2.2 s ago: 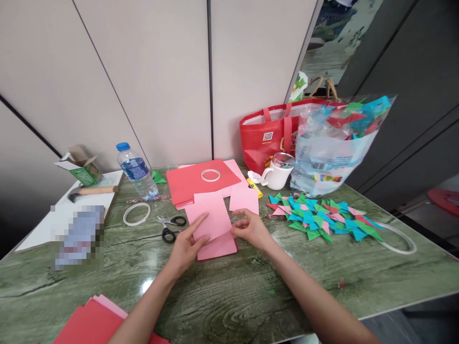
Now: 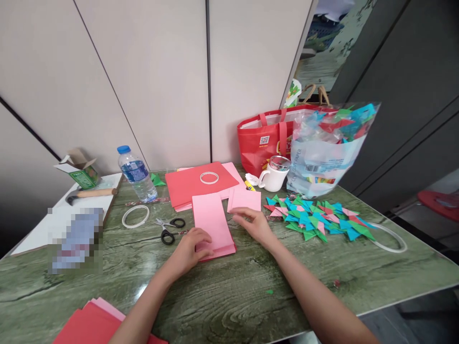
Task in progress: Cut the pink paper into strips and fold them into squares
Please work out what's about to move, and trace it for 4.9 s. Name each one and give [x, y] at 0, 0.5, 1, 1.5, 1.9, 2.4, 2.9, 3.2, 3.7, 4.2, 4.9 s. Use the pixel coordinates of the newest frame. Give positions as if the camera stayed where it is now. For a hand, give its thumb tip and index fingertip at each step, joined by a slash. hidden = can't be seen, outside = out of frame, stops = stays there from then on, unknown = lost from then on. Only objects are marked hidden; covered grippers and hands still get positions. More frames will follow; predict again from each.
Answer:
pink paper strip: [213, 226] [214, 227] [214, 233] [218, 238] [215, 239] [215, 243] stops
left hand: [215, 251]/[215, 246] [182, 217]/[186, 220] [201, 229]/[197, 213] [207, 232]/[204, 218] [207, 232]/[205, 221] [203, 226]/[205, 224] [203, 228]/[205, 223] [203, 228]/[205, 224] stops
right hand: [236, 217]/[231, 212] [230, 224]/[229, 226] [228, 226]/[233, 230] [230, 225]/[228, 218] [227, 228]/[224, 219] [226, 230]/[223, 222] [226, 229]/[223, 224] stops

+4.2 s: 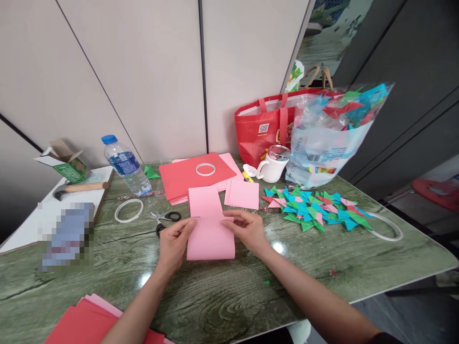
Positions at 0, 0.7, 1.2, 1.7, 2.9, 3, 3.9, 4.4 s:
pink paper strip: [212, 238] [211, 237] [212, 241] [214, 244] [213, 223] stops
left hand: [196, 223]/[198, 220] [195, 222]/[198, 221] [201, 226]/[204, 224] [202, 227]/[206, 226] [209, 231]/[210, 224] [208, 229]/[208, 223] [207, 230]/[208, 226] [200, 224]/[205, 220]
right hand: [223, 223]/[222, 216] [222, 223]/[222, 218] [219, 224]/[216, 220] [219, 225]/[215, 226] [228, 212]/[226, 213] stops

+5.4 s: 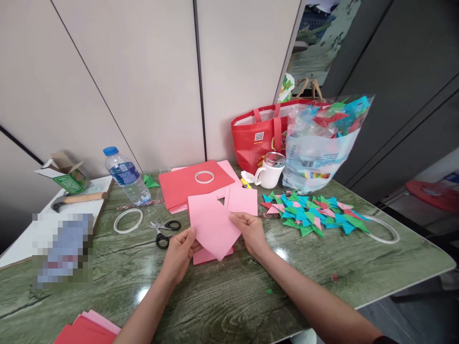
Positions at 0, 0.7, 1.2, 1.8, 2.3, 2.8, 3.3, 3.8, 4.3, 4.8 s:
pink paper strip: [217, 231] [216, 227] [217, 227] [216, 228] [212, 234] [220, 276] [220, 271] [218, 269] [219, 256] [234, 217]
left hand: [200, 231]/[206, 232] [213, 240]/[211, 256] [220, 247]/[225, 255] [217, 245]/[215, 259] [199, 232]/[198, 246] [217, 261]/[196, 268] [218, 256]/[204, 271] [210, 247]/[196, 262] [205, 241]/[206, 250] [198, 239]/[200, 246]
right hand: [230, 217]/[228, 216] [233, 215]/[231, 214] [233, 215]/[232, 214] [232, 216]/[230, 215] [228, 221]/[227, 212] [219, 252]/[210, 243] [220, 255]/[215, 257] [229, 226]/[229, 227] [220, 234]/[229, 242] [243, 205]/[242, 211]

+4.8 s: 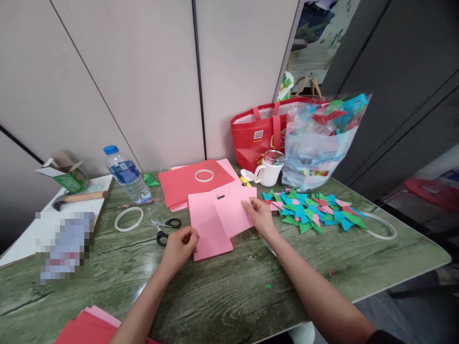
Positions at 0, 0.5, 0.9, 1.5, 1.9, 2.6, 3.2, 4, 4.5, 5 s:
pink paper strip: [234, 214] [242, 203] stops
pink paper strip: [209, 226] [209, 226] [208, 225] [203, 238] [211, 242] stops
left hand: [198, 236]/[200, 243] [214, 261]/[211, 246] [209, 239]/[209, 246] [193, 224]/[180, 207] [196, 225]/[204, 218] [203, 231]/[200, 220] [204, 231]/[200, 223] stops
right hand: [242, 203]/[242, 209] [250, 198]/[261, 186] [217, 249]/[212, 237] [219, 250]/[215, 248] [218, 234]/[220, 232] [218, 234]/[216, 223] stops

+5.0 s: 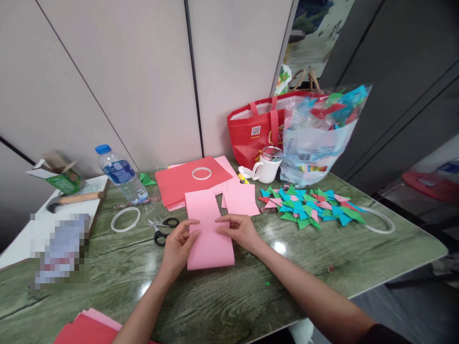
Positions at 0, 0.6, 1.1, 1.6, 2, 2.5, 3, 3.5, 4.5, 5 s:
pink paper strip: [211, 244] [211, 244] [211, 244] [210, 242] [210, 242] [212, 243] [215, 249] [214, 250] [215, 229] [212, 230]
left hand: [202, 231]/[199, 224] [202, 233]/[198, 225] [202, 232]/[199, 225] [200, 231]/[198, 225] [199, 231]/[197, 224] [200, 231]/[198, 224] [206, 235]/[204, 229] [206, 236]/[205, 229] [213, 242]/[207, 223] [213, 238]/[212, 231]
right hand: [216, 231]/[215, 223] [217, 230]/[215, 224] [217, 231]/[215, 223] [219, 227]/[219, 220] [219, 227]/[220, 221] [220, 226]/[216, 220] [218, 229]/[215, 228] [217, 231]/[214, 227] [229, 213]/[226, 215] [227, 215]/[225, 216]

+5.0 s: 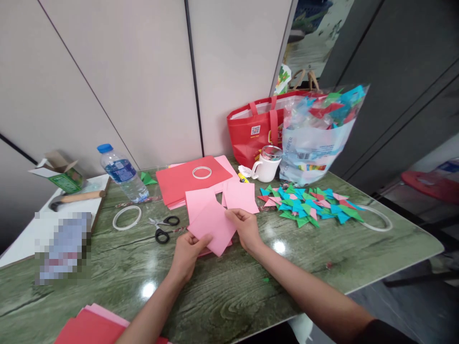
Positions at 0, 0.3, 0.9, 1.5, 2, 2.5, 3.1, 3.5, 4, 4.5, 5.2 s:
left hand: [213, 235]/[212, 229] [212, 236]/[212, 232] [207, 232]/[209, 227] [206, 231]/[207, 228] [201, 229]/[202, 233] [196, 226]/[198, 234] [215, 236]/[221, 248] [218, 237]/[226, 248] [223, 242]/[230, 253] [224, 246]/[232, 257] [204, 228]/[200, 247]

